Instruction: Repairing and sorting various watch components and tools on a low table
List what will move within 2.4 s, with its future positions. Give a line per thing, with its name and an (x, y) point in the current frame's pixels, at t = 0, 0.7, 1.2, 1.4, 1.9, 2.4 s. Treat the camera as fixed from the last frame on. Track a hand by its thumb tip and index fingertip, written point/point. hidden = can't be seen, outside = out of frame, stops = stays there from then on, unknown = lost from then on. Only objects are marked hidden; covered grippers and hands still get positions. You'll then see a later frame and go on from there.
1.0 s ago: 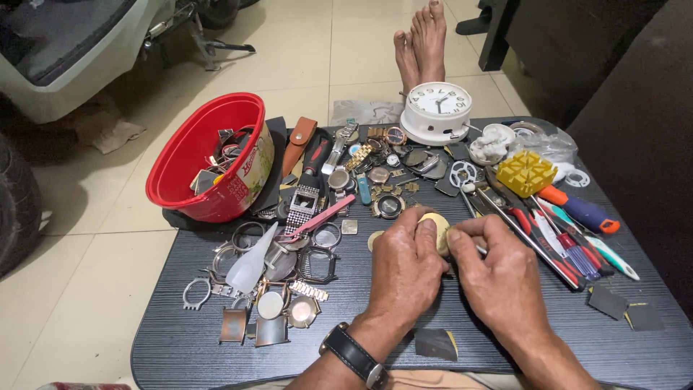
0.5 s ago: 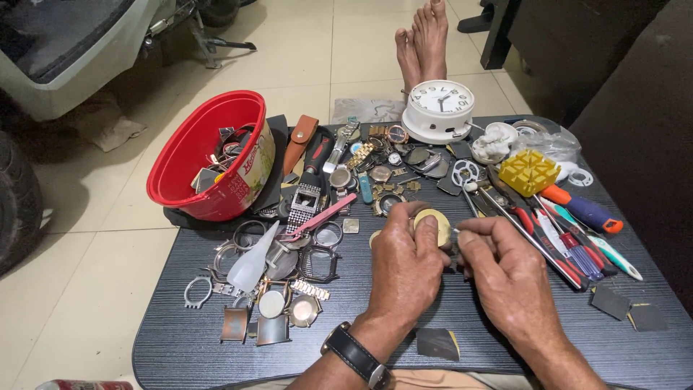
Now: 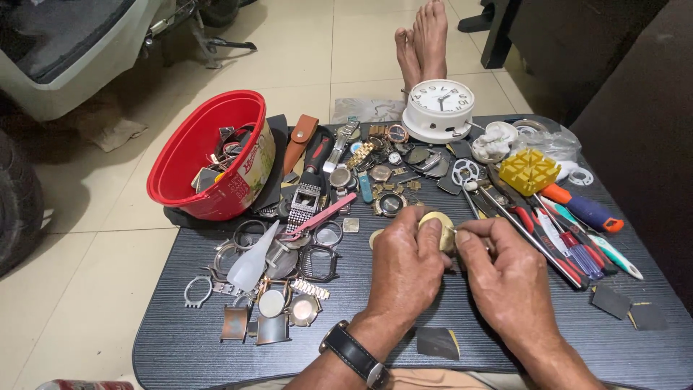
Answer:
right hand: (463, 241)/(463, 238) (464, 242)/(463, 242) (465, 244)/(464, 246) (462, 252)/(460, 253) stops

